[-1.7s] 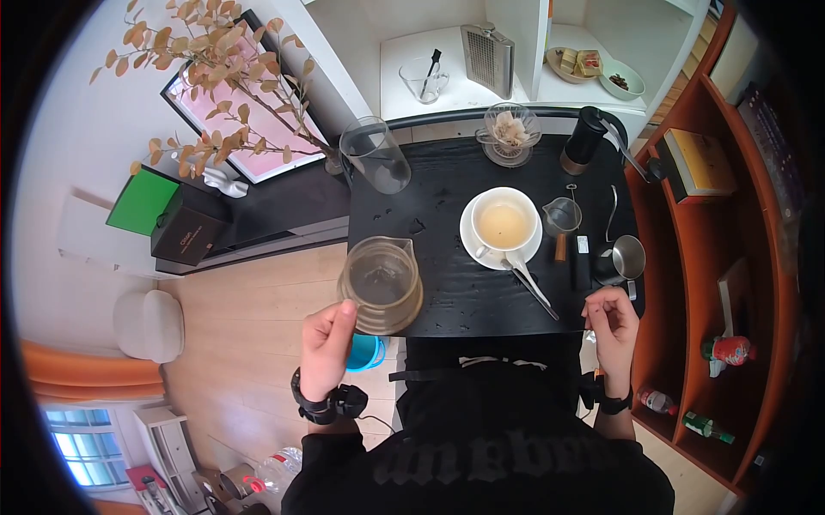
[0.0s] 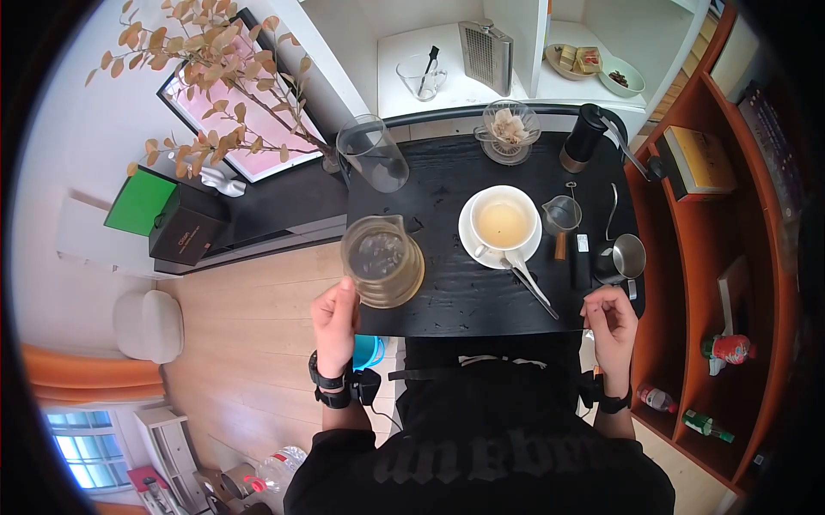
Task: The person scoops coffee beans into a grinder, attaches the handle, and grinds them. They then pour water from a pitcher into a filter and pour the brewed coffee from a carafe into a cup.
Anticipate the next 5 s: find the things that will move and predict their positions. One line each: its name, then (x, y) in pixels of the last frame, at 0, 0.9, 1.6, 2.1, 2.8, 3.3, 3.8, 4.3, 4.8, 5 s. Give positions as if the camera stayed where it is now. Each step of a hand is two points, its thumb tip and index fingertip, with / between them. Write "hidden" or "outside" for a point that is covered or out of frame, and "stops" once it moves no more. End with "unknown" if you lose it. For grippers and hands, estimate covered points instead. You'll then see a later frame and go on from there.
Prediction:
glass carafe: (383, 261) (350, 247) (360, 259) (401, 231) (407, 222) (409, 231) stops
clear dripper with paper filter: (508, 129) (508, 129) (508, 129) (508, 129) (508, 129) (508, 129) (490, 112) (366, 196) (378, 194) (378, 194)
left hand: (347, 280)/(351, 315) (335, 289)/(345, 312) (329, 285)/(338, 319) (370, 248)/(374, 279) (374, 241)/(382, 255) (346, 286)/(340, 284) (331, 318)/(324, 314) (332, 324)/(324, 321) (345, 316)/(338, 313) (357, 302)/(346, 301)
right hand: (589, 303)/(588, 302) (588, 304)/(586, 301) (588, 304)/(586, 301) (589, 305)/(587, 303) (586, 302)/(584, 300) (541, 169)/(540, 141) (496, 135)/(492, 76) (384, 225)/(348, 160) (527, 216)/(520, 165) (643, 247)/(648, 228)

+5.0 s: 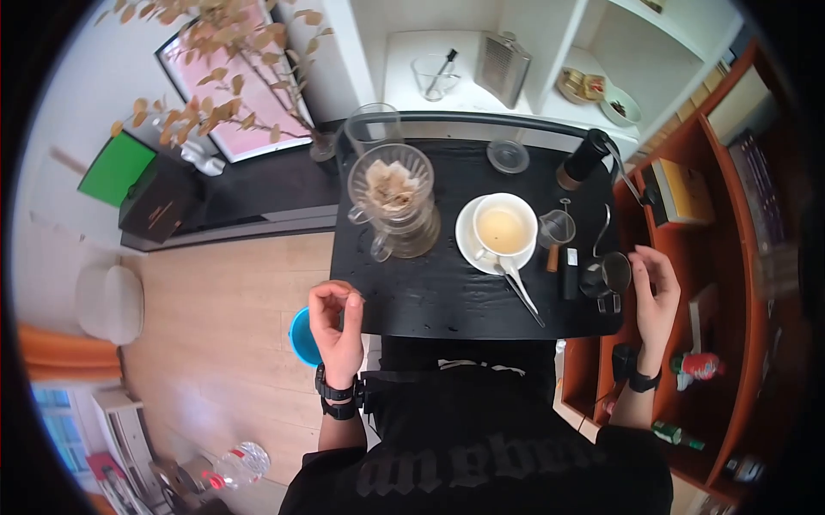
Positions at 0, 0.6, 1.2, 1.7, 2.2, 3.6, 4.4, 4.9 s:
steel gooseneck pitcher: (606, 274) (611, 280) (555, 209) (486, 169) (475, 166) (615, 279) (609, 272) (609, 272)
left hand: (358, 295)/(346, 292) (385, 279)/(374, 276) (359, 303)/(350, 305) (332, 327)/(325, 331) (322, 335)/(317, 341) (397, 221)/(350, 146) (405, 198)/(368, 128) (407, 205)/(382, 136)
right hand: (637, 264)/(642, 247) (631, 304)/(613, 305) (598, 222)/(605, 234) (477, 147)/(537, 159) (453, 138)/(525, 143) (629, 304)/(614, 305) (645, 302)/(649, 298) (629, 303)/(634, 300)

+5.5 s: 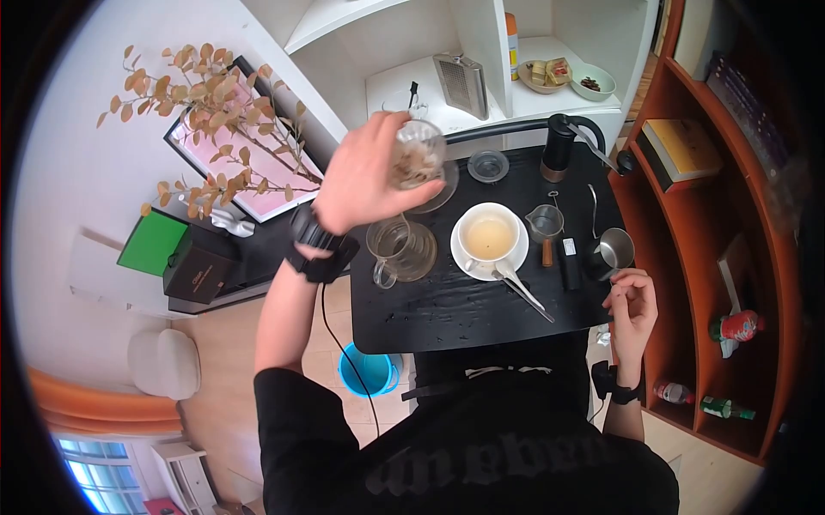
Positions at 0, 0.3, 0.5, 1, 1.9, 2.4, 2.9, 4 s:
glass carafe: (402, 248) (402, 248) (402, 248) (402, 248) (402, 248) (402, 248) (397, 251) (395, 275)
clear dripper with paper filter: (416, 157) (476, 137) (491, 143) (491, 149) (481, 149) stops
left hand: (434, 185)/(409, 118) (483, 162)/(476, 102) (496, 167)/(490, 116) (499, 173)/(491, 122) (479, 136)/(463, 93) (374, 264)/(380, 272) (375, 261)/(374, 292) (347, 305)/(360, 340)
right hand: (617, 288)/(621, 285) (627, 301)/(632, 299) (634, 306)/(639, 304) (632, 307)/(637, 306) (618, 305)/(622, 302) (580, 288)/(584, 286) (577, 294)/(580, 291) unknown

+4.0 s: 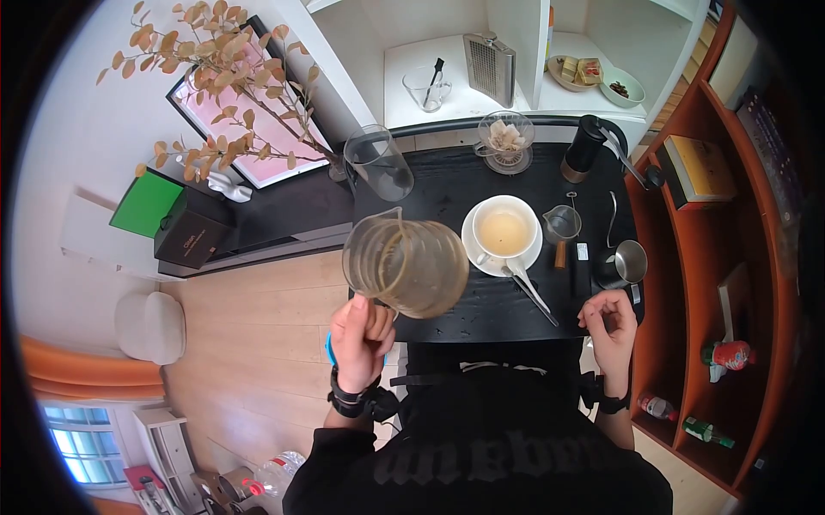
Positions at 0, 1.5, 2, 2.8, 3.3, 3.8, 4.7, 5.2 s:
glass carafe: (406, 264) (420, 242) (421, 243) (419, 242) (421, 243) stops
clear dripper with paper filter: (505, 138) (505, 138) (505, 138) (505, 138) (505, 138) (505, 138) (520, 129) (399, 186)
left hand: (353, 295)/(364, 333) (394, 256)/(396, 286) (394, 256)/(396, 286) (394, 256)/(396, 286) (395, 256)/(395, 274) (424, 173)/(385, 149) (528, 152)/(525, 100) (411, 222)/(412, 137)

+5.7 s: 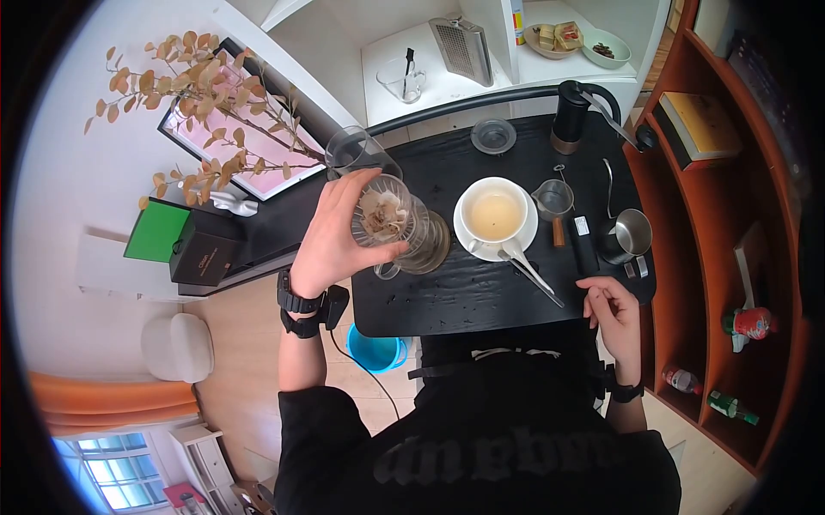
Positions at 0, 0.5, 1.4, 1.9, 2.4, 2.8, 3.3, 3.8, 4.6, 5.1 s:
glass carafe: (420, 243) (420, 243) (420, 243) (420, 243) (420, 243) (420, 243) (416, 245) (394, 235) stops
clear dripper with paper filter: (384, 214) (378, 213) (378, 213) (378, 213) (378, 213) (378, 213) (382, 210) (360, 204) (347, 202) (347, 202)
steel gooseneck pitcher: (627, 237) (627, 237) (599, 94) (436, 149) (432, 143) (493, 129) (624, 235) (621, 227) stops
left hand: (396, 250)/(375, 164) (388, 297)/(349, 266) (355, 319)/(322, 306) (344, 337)/(315, 328) (345, 338)/(315, 328) (361, 325)/(350, 319) (376, 270)/(375, 264) (368, 259)/(378, 263) (474, 257)/(452, 239) (476, 250)/(470, 252)
right hand: (592, 289)/(581, 284) (641, 264)/(638, 263) (644, 96)/(641, 109) (415, 144)/(467, 130) (406, 140)/(459, 119) (508, 115)/(531, 139) (651, 250)/(644, 270) (634, 248)/(628, 274) (565, 252)/(581, 229) (551, 225)/(553, 220)

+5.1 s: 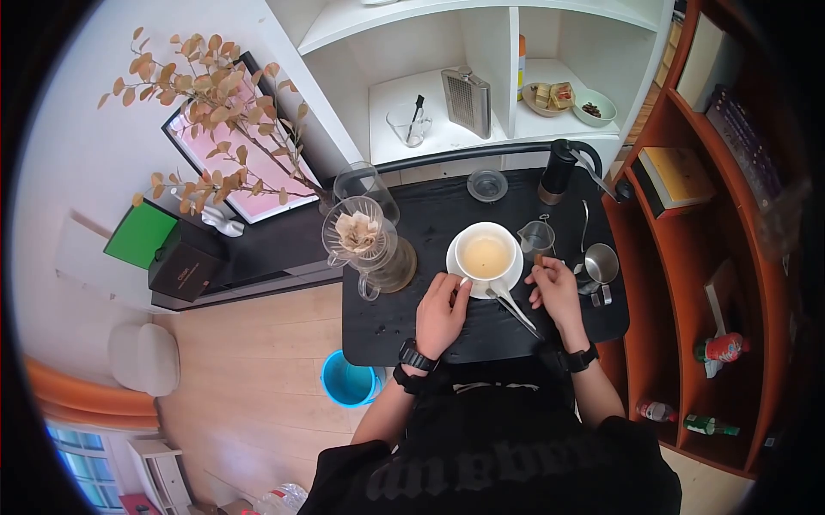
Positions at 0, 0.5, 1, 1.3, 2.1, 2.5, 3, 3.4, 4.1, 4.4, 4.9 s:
white coffee cup: (485, 254) (485, 254) (485, 254) (485, 254) (485, 254) (484, 250) (461, 244) (450, 249) (460, 245) (476, 244) (483, 252)
left hand: (469, 285)/(463, 287) (468, 285)/(461, 287) (467, 286)/(461, 288) (468, 287)/(461, 290) (472, 285)/(474, 292) (469, 276)/(472, 291) (447, 267)/(451, 289) (431, 283)/(434, 304) (440, 276)/(447, 296) (457, 269)/(462, 290) (467, 277)/(469, 298)
right hand: (536, 267)/(537, 263) (540, 267)/(543, 244) (548, 259)/(545, 249) (548, 259)/(542, 253) (530, 323)/(538, 317) (533, 318)/(537, 319) (546, 309)/(547, 313) (544, 309)/(545, 313) unknown

